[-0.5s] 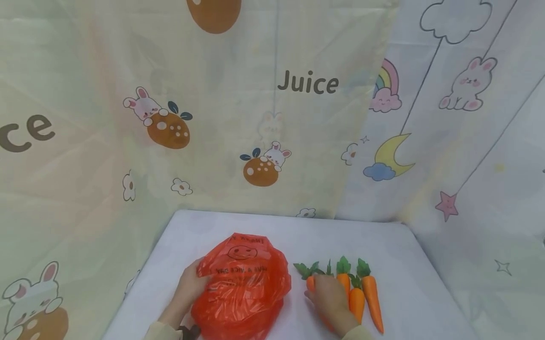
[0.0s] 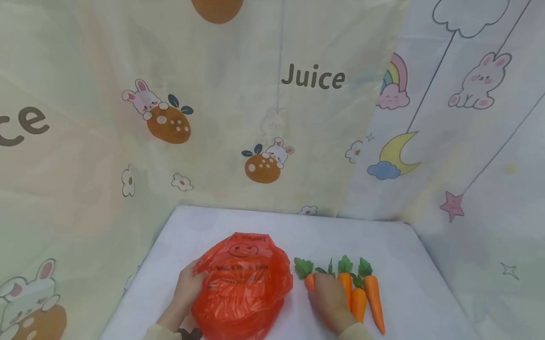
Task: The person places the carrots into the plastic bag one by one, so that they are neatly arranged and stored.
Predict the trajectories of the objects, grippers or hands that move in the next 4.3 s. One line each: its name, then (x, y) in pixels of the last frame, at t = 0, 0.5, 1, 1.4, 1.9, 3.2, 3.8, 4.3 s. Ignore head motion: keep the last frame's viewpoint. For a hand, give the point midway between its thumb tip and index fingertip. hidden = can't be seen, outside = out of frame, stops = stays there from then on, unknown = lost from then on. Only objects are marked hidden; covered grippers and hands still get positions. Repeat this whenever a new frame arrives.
orange toy carrot: (313, 289) (311, 287) (276, 271) (250, 258) (236, 265) (225, 276) (228, 279) (231, 280)
right hand: (315, 290) (311, 274) (277, 257) (253, 244) (242, 250) (230, 270) (235, 271) (270, 256)

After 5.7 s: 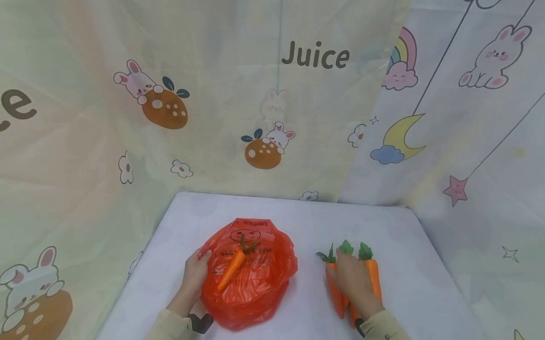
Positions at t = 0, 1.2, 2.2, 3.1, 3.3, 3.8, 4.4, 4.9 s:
orange toy carrot: (335, 286) (330, 286) (304, 270) (250, 254) (249, 258) (249, 268) (247, 270) (243, 270)
right hand: (337, 261) (330, 279) (304, 252) (258, 237) (256, 240) (255, 253) (254, 258) (247, 260)

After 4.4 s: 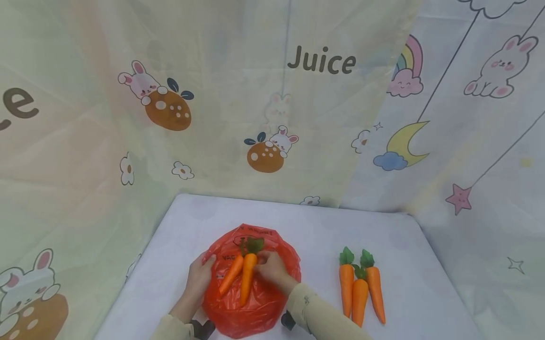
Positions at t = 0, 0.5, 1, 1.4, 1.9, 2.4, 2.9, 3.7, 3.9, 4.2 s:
orange toy carrot: (347, 286) (347, 286) (347, 286) (347, 286) (347, 286) (347, 286) (347, 286) (354, 294) (353, 293) (347, 289)
right hand: (255, 262) (248, 265) (247, 270) (250, 269) (276, 259) (332, 246) (354, 262) (348, 278) (349, 278) (343, 277)

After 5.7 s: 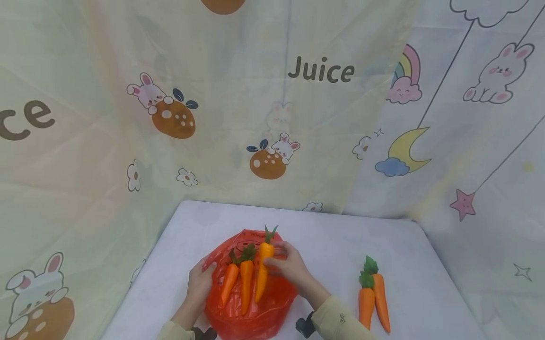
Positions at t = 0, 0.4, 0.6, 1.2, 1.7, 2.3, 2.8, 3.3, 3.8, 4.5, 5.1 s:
orange toy carrot: (263, 267) (260, 277) (257, 280) (254, 282) stops
orange toy carrot: (366, 307) (366, 307) (366, 307) (366, 307) (366, 307) (366, 307) (366, 307) (366, 307) (366, 307) (369, 315) (358, 315)
right hand: (268, 254) (263, 262) (261, 267) (260, 270) (259, 275) (268, 270) (306, 255) (350, 267) (364, 298) (368, 302) (358, 306)

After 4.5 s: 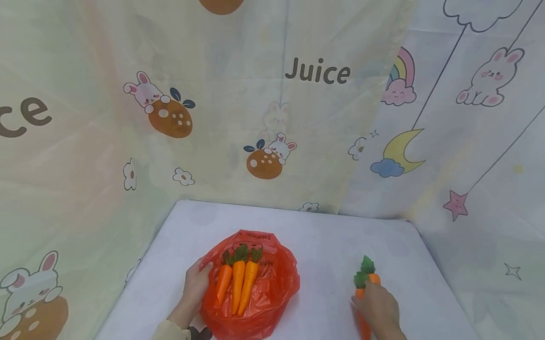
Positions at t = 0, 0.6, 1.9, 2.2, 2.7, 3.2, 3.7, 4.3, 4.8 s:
orange toy carrot: (362, 311) (352, 312) (262, 281) (257, 276) (259, 280) (256, 283) stops
right hand: (363, 302) (352, 305) (266, 262) (263, 257) (262, 264) (264, 270) (262, 272) (282, 266) (339, 271)

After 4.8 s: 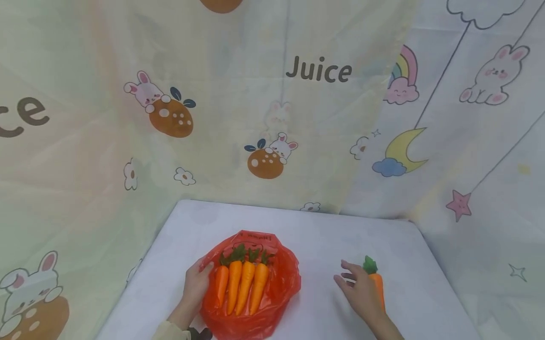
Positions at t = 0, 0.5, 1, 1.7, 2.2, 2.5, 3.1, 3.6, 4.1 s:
orange toy carrot: (378, 290) (378, 290) (377, 295) (377, 296) (357, 297) (336, 285) (290, 273) (263, 271) (265, 278)
right hand: (340, 271) (377, 279) (381, 284) (381, 290) (361, 283) (338, 269) (295, 256) (270, 256) (268, 264)

